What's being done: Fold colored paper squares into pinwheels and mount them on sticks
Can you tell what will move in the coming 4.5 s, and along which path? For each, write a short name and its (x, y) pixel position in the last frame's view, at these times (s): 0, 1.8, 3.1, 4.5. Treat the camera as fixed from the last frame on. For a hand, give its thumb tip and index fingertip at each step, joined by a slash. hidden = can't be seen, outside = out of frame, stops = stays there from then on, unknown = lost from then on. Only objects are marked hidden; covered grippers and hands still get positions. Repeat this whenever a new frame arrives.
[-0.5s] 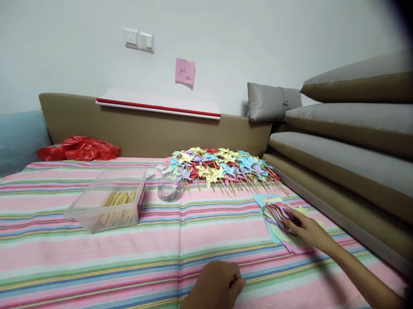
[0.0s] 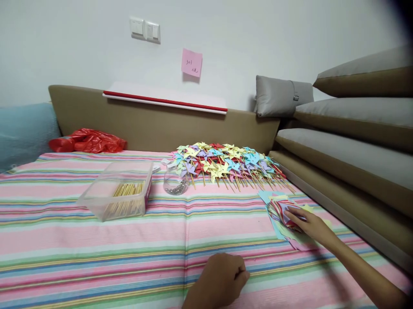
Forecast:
purple pinwheel paper: (290, 209) (314, 204) (211, 202) (206, 204)
left hand: (247, 276)/(237, 283) (247, 258)/(246, 261) (194, 204)/(194, 201) (210, 211)/(208, 214)
right hand: (285, 214)/(283, 210) (314, 197)/(308, 197) (223, 206)/(222, 200) (212, 212)/(214, 213)

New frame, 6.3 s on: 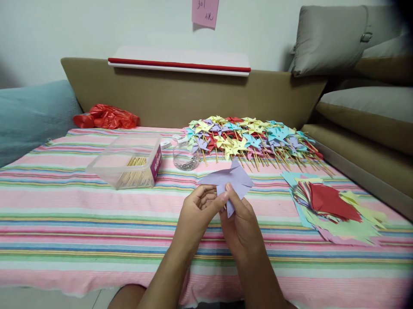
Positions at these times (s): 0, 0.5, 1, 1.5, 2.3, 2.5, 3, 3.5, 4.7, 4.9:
purple pinwheel paper: (229, 183) (207, 181) (205, 181) (214, 182) (215, 182) (215, 183) (220, 192) (219, 183) (215, 184) (216, 184)
left hand: (227, 193)/(223, 191) (204, 181)/(203, 185) (204, 182)/(202, 191) (213, 186)/(209, 194) (216, 188)/(209, 196) (215, 188)/(207, 196) (215, 194)/(211, 181) (215, 185)/(216, 194) (216, 187)/(212, 199) (217, 188)/(211, 200)
right hand: (227, 183)/(224, 183) (231, 185)/(234, 178) (215, 191)/(214, 193) (216, 188)/(222, 195) (216, 189)/(223, 196) (218, 189)/(244, 180) (220, 194)/(217, 189) (216, 187)/(214, 182) (218, 189)/(221, 192) (217, 190)/(222, 193)

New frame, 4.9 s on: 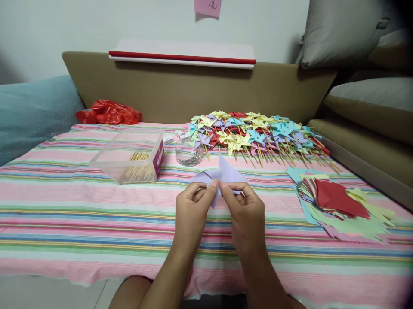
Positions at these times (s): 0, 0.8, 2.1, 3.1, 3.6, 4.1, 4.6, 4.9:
purple pinwheel paper: (219, 179) (220, 181) (222, 181) (216, 179) (221, 180) (222, 184) (166, 153) (112, 147)
left hand: (220, 182)/(214, 195) (217, 183)/(206, 199) (223, 181)/(219, 189) (220, 181)/(215, 192) (223, 183)/(215, 197) (221, 188)/(212, 199) (165, 157)/(166, 169) (108, 148)/(117, 155)
right hand: (221, 184)/(225, 188) (224, 187)/(243, 168) (223, 182)/(218, 179) (223, 186)/(224, 188) (225, 185)/(229, 186) (223, 188)/(221, 187) (228, 177)/(225, 177) (191, 150)/(189, 149)

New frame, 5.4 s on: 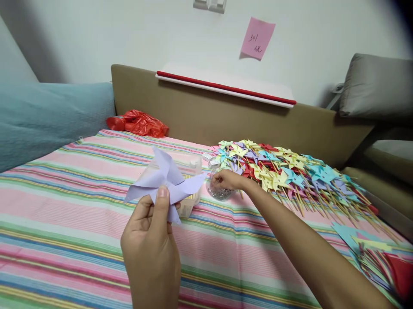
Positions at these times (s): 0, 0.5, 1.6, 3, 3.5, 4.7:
purple pinwheel paper: (166, 184) (168, 183) (248, 198) (326, 246) (329, 251) (326, 246)
small metal pin: hidden hidden hidden (331, 253) (335, 263) hidden
left hand: (165, 187)/(171, 193) (170, 186)/(173, 193) (252, 202)/(246, 210) (324, 251)/(312, 262) (326, 261)/(320, 264) (310, 250)/(303, 236)
right hand: (211, 188)/(212, 188) (208, 188)/(209, 186) (298, 231)/(295, 237) (338, 259)/(339, 260) (343, 268)/(340, 268) (339, 254)/(328, 236)

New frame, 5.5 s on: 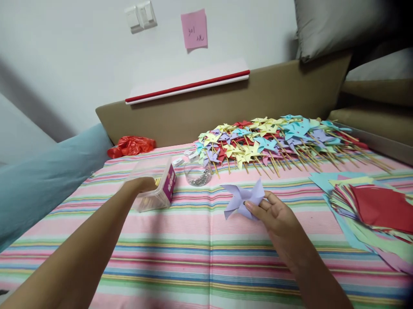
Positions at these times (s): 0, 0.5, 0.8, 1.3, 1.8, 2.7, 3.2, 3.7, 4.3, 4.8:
purple pinwheel paper: (243, 201) (244, 200) (255, 198) (261, 223) (260, 236) (261, 234) (262, 234) (264, 207) (260, 198) (263, 195)
wooden stick: hidden hidden (189, 183) (248, 211) (251, 217) hidden hidden (240, 219) (239, 217) (246, 215)
right hand: (247, 201)/(249, 194) (250, 200)/(251, 195) (261, 197)/(255, 186) (267, 225)/(273, 220) (274, 238)/(281, 239) (273, 236)/(282, 237) (273, 235)/(282, 234) (268, 211)/(273, 204) (263, 200)/(269, 189) (267, 196)/(272, 192)

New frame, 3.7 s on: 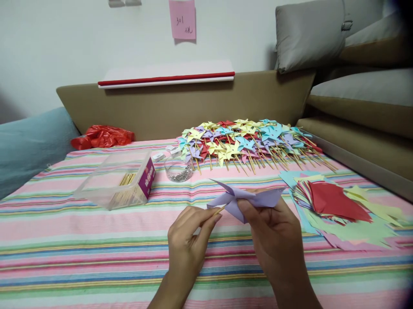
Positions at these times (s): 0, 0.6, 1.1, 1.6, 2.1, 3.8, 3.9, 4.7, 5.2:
purple pinwheel paper: (239, 199) (236, 192) (239, 189) (216, 175) (232, 174) hidden hidden hidden hidden
small metal pin: hidden hidden hidden (216, 174) (233, 174) hidden hidden hidden hidden
wooden stick: (217, 213) (216, 211) (223, 209) (208, 195) (219, 197) hidden hidden hidden hidden
red paper square: (336, 202) (336, 202) (336, 202) (336, 202) (336, 202) (336, 202) (336, 202) (336, 202) (322, 193)
left hand: (217, 217)/(221, 213) (217, 218)/(219, 211) (219, 218)/(221, 227) (206, 204)/(212, 209) (212, 208)/(221, 220) (177, 212)/(186, 219) (173, 205)/(172, 223) (184, 219)/(178, 239) (186, 220)/(181, 238)
right hand: (242, 203)/(246, 196) (238, 193)/(245, 184) (242, 190)/(247, 187) (237, 192)/(231, 192) (219, 197)/(218, 207) (238, 133)/(243, 129) (236, 136)/(238, 134) (319, 213)/(322, 199) (318, 195)/(317, 200)

